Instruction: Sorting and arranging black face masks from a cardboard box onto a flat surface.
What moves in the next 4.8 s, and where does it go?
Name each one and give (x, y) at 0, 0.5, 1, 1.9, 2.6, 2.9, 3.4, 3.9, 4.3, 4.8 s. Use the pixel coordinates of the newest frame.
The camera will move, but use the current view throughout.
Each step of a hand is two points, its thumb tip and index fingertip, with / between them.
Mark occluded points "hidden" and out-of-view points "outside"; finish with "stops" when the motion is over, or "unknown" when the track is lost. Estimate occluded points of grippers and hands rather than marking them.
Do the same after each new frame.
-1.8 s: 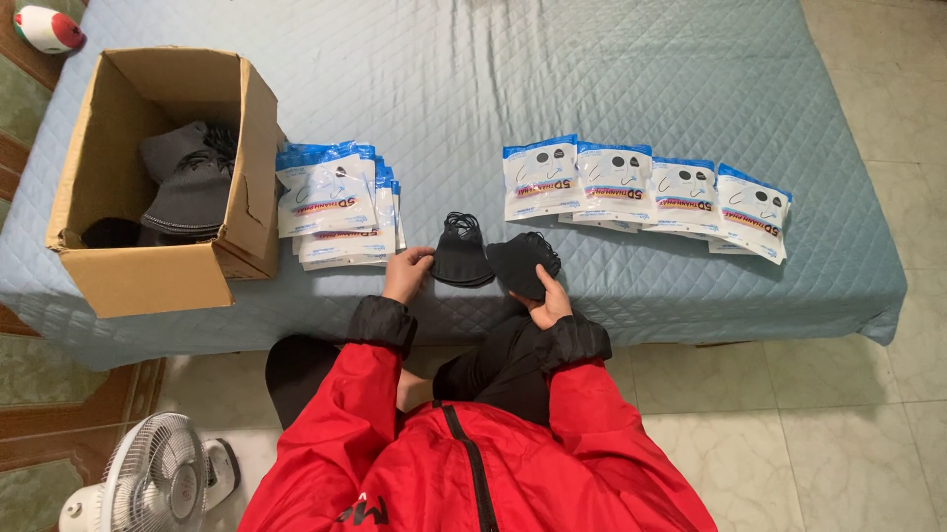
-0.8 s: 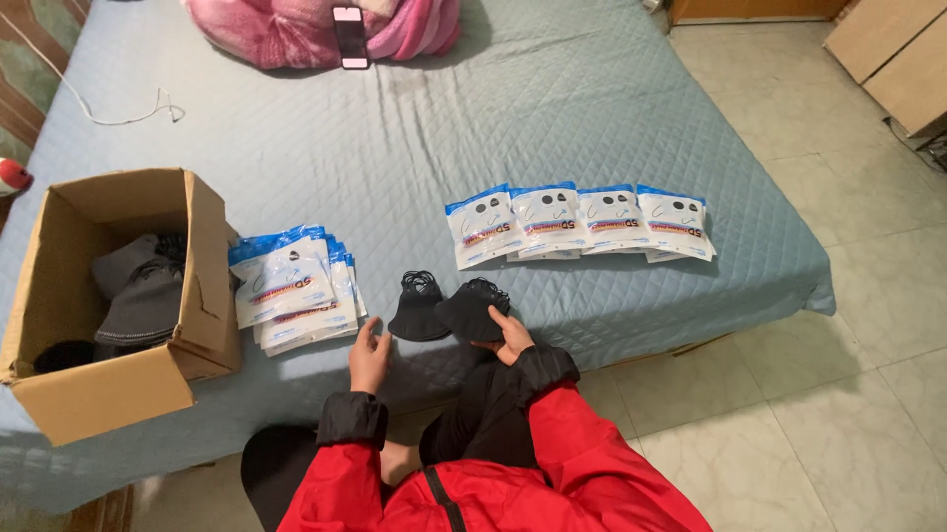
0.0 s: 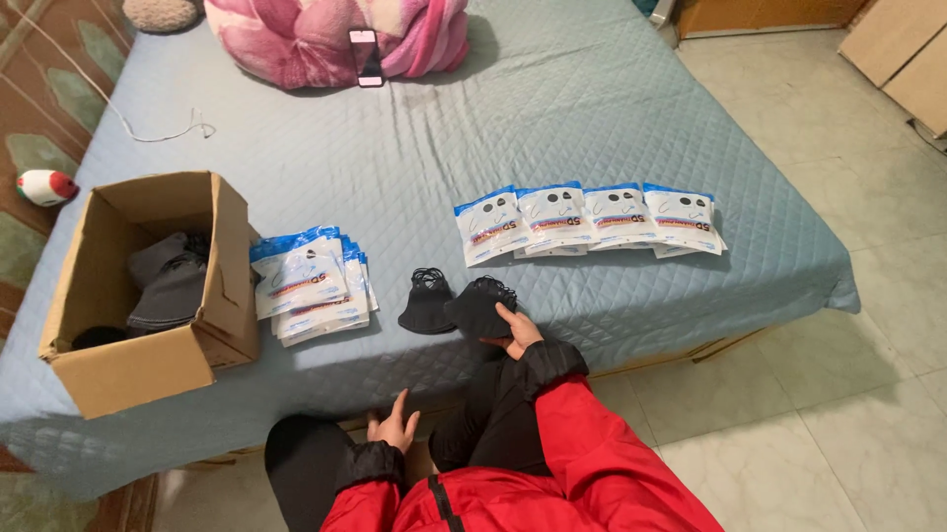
bunch of black face masks: (479, 309) (479, 315) (473, 320) (461, 323) (483, 314) (485, 299) (482, 301) (481, 301) (471, 305) (464, 306)
black face mask: hidden hidden hidden hidden (439, 299) (413, 291) (421, 299) stops
left hand: (418, 411)/(406, 384) (426, 435)/(421, 423) (437, 428)/(438, 420) (431, 337)/(419, 320) (414, 312)/(416, 311) (393, 308)/(391, 299) (395, 315)/(395, 304) stops
right hand: (497, 301)/(484, 306) (494, 307)/(480, 309) (484, 314)/(477, 314) (471, 319)/(465, 315) (482, 304)/(474, 308) (497, 294)/(497, 304) (494, 295)/(490, 302) (496, 296)/(491, 302) (480, 300)/(470, 304) (479, 300)/(471, 305)

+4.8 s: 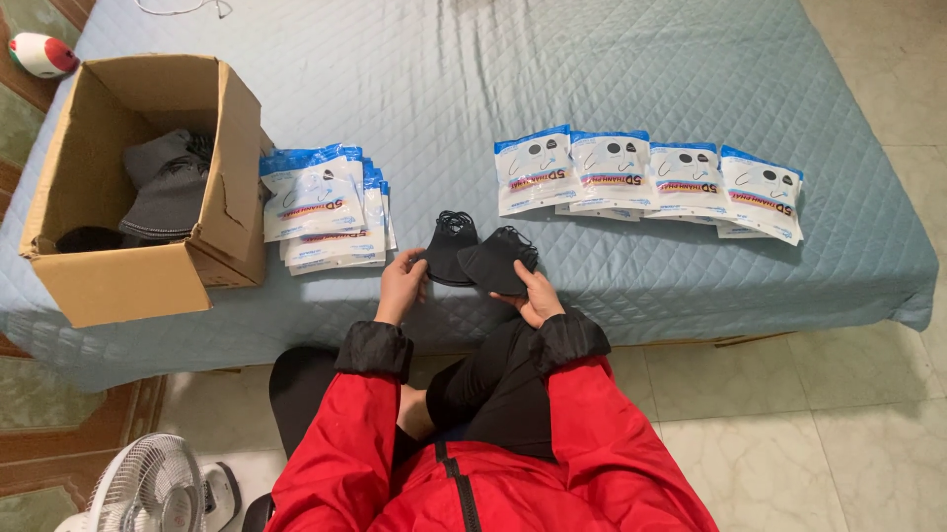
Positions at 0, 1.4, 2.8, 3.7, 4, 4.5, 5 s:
bunch of black face masks: (497, 262) (499, 268) (524, 255) (509, 260) (500, 265) (498, 265) (509, 258)
black face mask: hidden (485, 265) (454, 252) stops
left hand: (424, 260)/(425, 251) (455, 274)/(455, 270) (424, 259)/(426, 256) (431, 264)/(422, 264) (432, 266)/(423, 267) (432, 263)/(425, 264) (424, 257)/(422, 260)
right hand: (516, 259)/(505, 262) (515, 257)/(503, 263) (541, 251)/(532, 255) (527, 257)/(515, 258) (516, 261)/(506, 265) (513, 263)/(502, 260) (528, 255)/(519, 257)

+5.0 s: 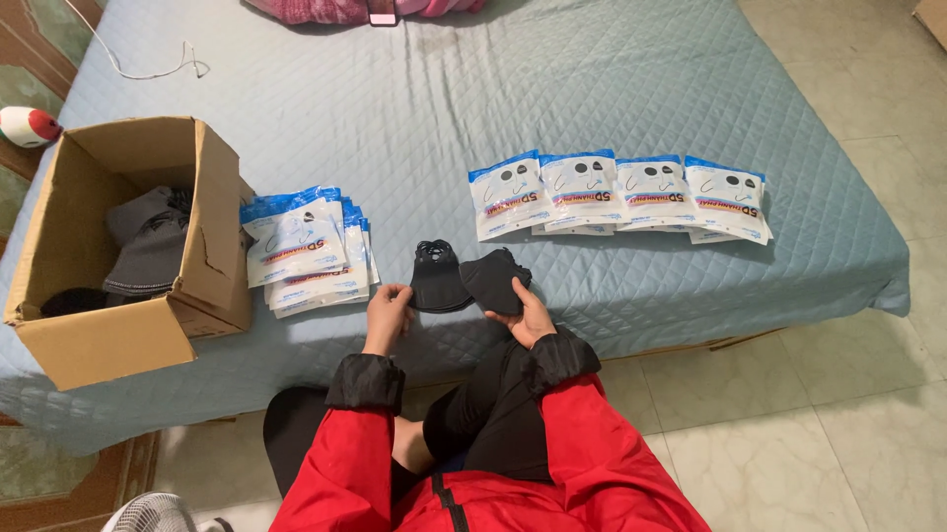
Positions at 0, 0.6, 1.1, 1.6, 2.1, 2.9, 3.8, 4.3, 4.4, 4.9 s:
black face mask: hidden hidden hidden hidden (478, 291) (438, 258) (442, 280) stops
left hand: (410, 288)/(408, 292) (409, 290)/(407, 291) (426, 288)/(427, 278) (459, 300)/(447, 282) (459, 307)/(447, 299) (410, 274)/(410, 267) (414, 293)/(412, 283) stops
right hand: (511, 278)/(503, 280) (510, 281)/(493, 283) (502, 288)/(488, 294) (497, 288)/(487, 296) (497, 291)/(485, 294) (520, 280)/(517, 282) (518, 279)/(516, 282) (516, 279)/(512, 286) (516, 278)/(511, 285) (523, 277)/(501, 283)

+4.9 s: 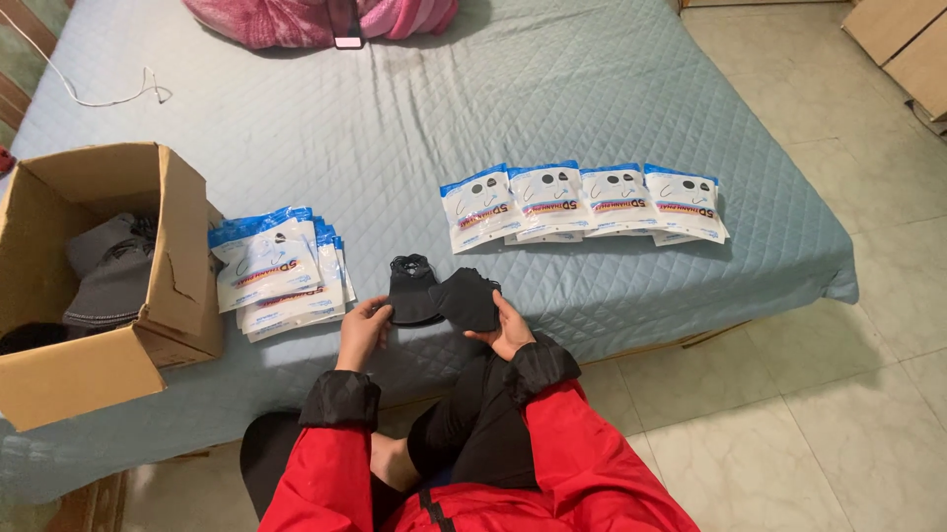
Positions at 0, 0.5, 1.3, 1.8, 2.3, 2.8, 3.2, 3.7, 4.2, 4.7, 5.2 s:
bunch of black face masks: (465, 300) (463, 304) (460, 304) (455, 305) (463, 307) (483, 285) (478, 287) (474, 289) (471, 289) (464, 294) (453, 305)
black face mask: hidden hidden hidden hidden (444, 299) (401, 286) stops
left hand: (388, 306)/(387, 299) (389, 307)/(387, 299) (386, 306)/(386, 295) (426, 312)/(414, 291) (425, 311)/(425, 309) (382, 302)/(377, 296) (384, 310)/(383, 302) (386, 312)/(382, 301) (407, 332)/(383, 299) (402, 328)/(374, 297) (418, 308)/(411, 293)
right hand: (493, 287)/(472, 294) (483, 293)/(467, 301) (468, 312)/(463, 301) (464, 314)/(460, 301) (470, 309)/(463, 301) (492, 291)/(492, 293) (488, 293)/(488, 293) (486, 295)/(484, 290) (485, 296)/(481, 291) (483, 294)/(476, 291) (467, 306)/(459, 300)

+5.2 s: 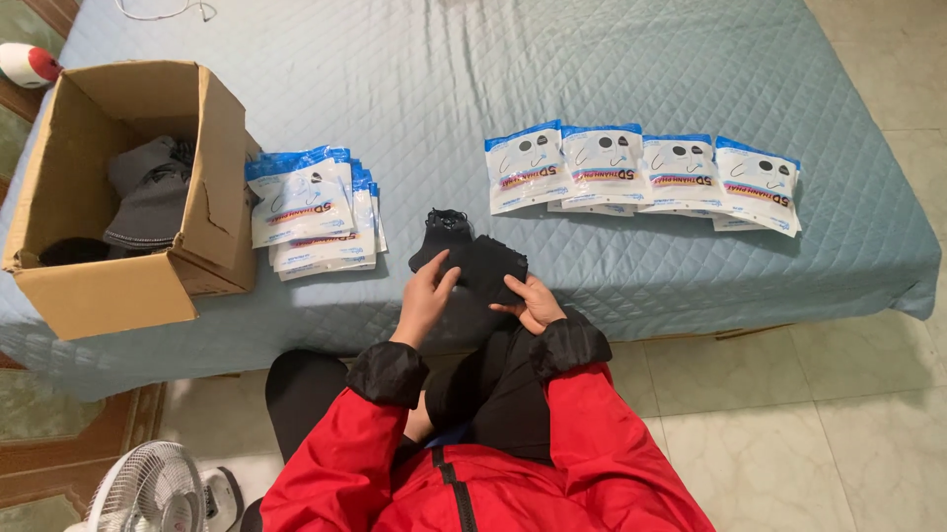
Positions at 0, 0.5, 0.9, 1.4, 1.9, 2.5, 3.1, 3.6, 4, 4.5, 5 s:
bunch of black face masks: (490, 270) (493, 271) (515, 258) (513, 260) (512, 264) (496, 269) stops
black face mask: hidden (477, 265) (444, 241) (445, 251) (440, 246) stops
left hand: (454, 269)/(448, 252) (450, 275)/(453, 270) (416, 256)/(414, 244) (415, 266)/(415, 250) (416, 266)/(415, 252) (448, 272)/(442, 251) (470, 286)/(460, 259) stops
right hand: (505, 273)/(496, 265) (507, 270)/(497, 266) (528, 261)/(524, 258) (519, 269)/(521, 263) (537, 253)/(520, 261) (509, 270)/(504, 267) stops

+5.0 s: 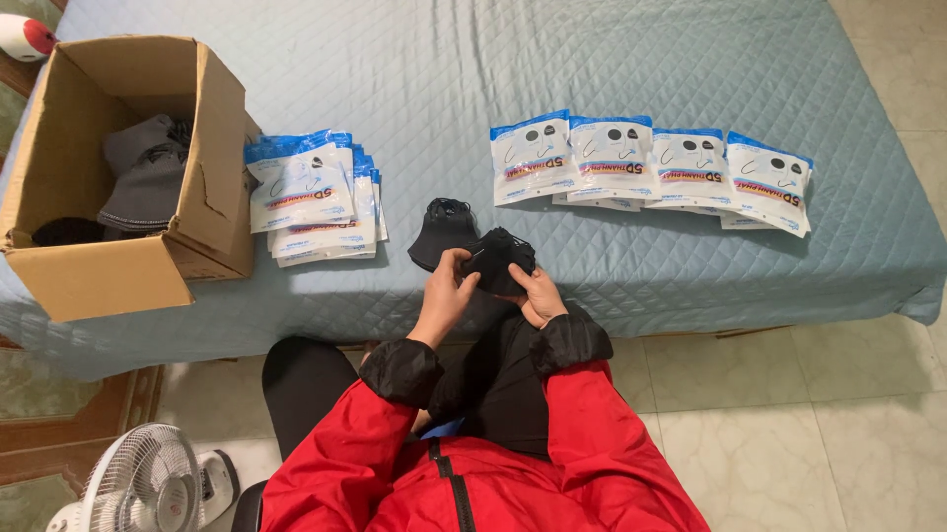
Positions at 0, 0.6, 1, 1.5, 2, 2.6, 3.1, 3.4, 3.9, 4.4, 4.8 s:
bunch of black face masks: (505, 263) (520, 251) (520, 251) (521, 250) (513, 254) (502, 257) (507, 261) (523, 262) (526, 248) stops
black face mask: (490, 259) (447, 233) (450, 242) (444, 238) (444, 238) (444, 238) (444, 238) (444, 238) hidden hidden hidden
black face mask: hidden hidden hidden hidden hidden hidden (497, 260) (491, 258) (447, 240) stops
left hand: (477, 273)/(467, 256) (417, 242)/(420, 228) (419, 251)/(420, 239) (420, 252)/(420, 239) (421, 250)/(417, 235) (472, 269)/(465, 239) (474, 270)/(472, 262) (458, 265)/(463, 255) (417, 250)/(417, 239) stops
right hand: (508, 263)/(504, 259) (536, 253)/(532, 251) (534, 253)/(530, 251) (535, 252)/(531, 251) (540, 249)/(521, 250) (527, 253)/(512, 256) (520, 255)/(509, 256) (531, 251)/(521, 250) (546, 249)/(536, 249) stops

